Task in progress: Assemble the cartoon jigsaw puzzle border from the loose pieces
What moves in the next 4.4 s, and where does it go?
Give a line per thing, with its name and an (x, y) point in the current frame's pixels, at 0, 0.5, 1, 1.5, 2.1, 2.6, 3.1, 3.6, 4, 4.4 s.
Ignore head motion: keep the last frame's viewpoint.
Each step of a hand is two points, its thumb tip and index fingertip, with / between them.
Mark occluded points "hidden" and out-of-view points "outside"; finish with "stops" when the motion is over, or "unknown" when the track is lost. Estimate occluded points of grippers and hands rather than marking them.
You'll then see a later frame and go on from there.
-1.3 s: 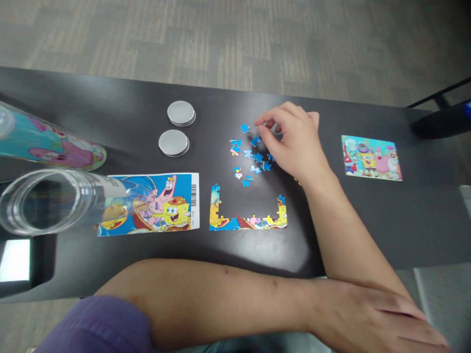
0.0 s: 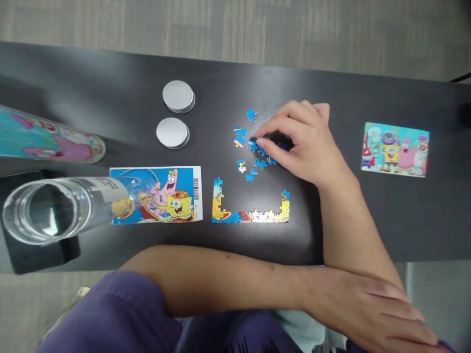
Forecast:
right hand: (259, 137)/(252, 140) (257, 142)/(252, 143) (253, 145)/(251, 142) (259, 139)/(257, 137) (264, 134)/(267, 137) (263, 139)/(266, 136) (273, 131)/(276, 136) (278, 128)/(283, 134) (275, 135)/(274, 134) (268, 152)/(264, 144)

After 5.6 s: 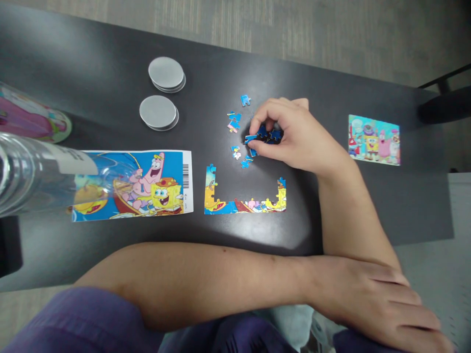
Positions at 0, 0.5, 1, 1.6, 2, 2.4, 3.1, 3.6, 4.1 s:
blue edge puzzle piece: (251, 139) (269, 125) (312, 141) (290, 172) (289, 175) (286, 175) (288, 175) (284, 175) (282, 174)
right hand: (251, 146)/(251, 139) (264, 130)/(274, 125) (298, 148)/(311, 141) (282, 177)/(293, 166) (281, 180)/(293, 168) (281, 175)/(290, 165) (287, 171)/(297, 154) (282, 179)/(288, 165) (281, 164)/(290, 156)

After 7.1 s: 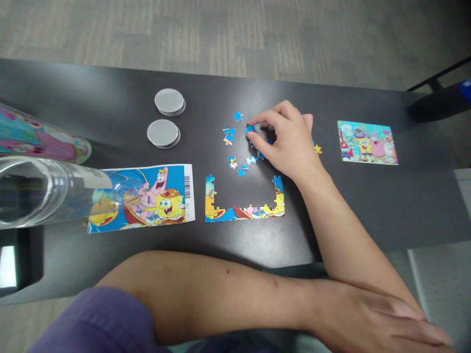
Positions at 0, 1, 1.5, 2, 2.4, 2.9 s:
blue corner puzzle piece: (250, 129) (250, 141) (257, 144) (257, 137) (254, 135) hidden
right hand: (252, 132)/(247, 126) (248, 135)/(251, 134) (254, 149)/(257, 146) (259, 141)/(257, 138) (257, 136)/(251, 135) (249, 147)/(248, 146)

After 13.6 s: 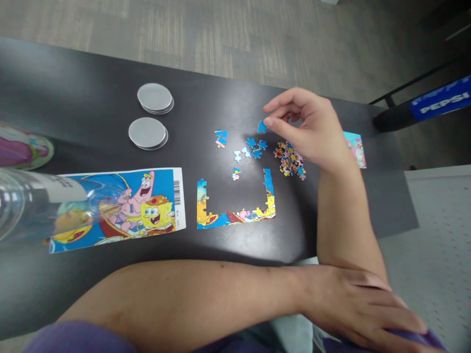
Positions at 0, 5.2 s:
blue edge puzzle piece: (263, 126) (205, 175)
right hand: (257, 124)/(264, 116) (251, 135)/(248, 139)

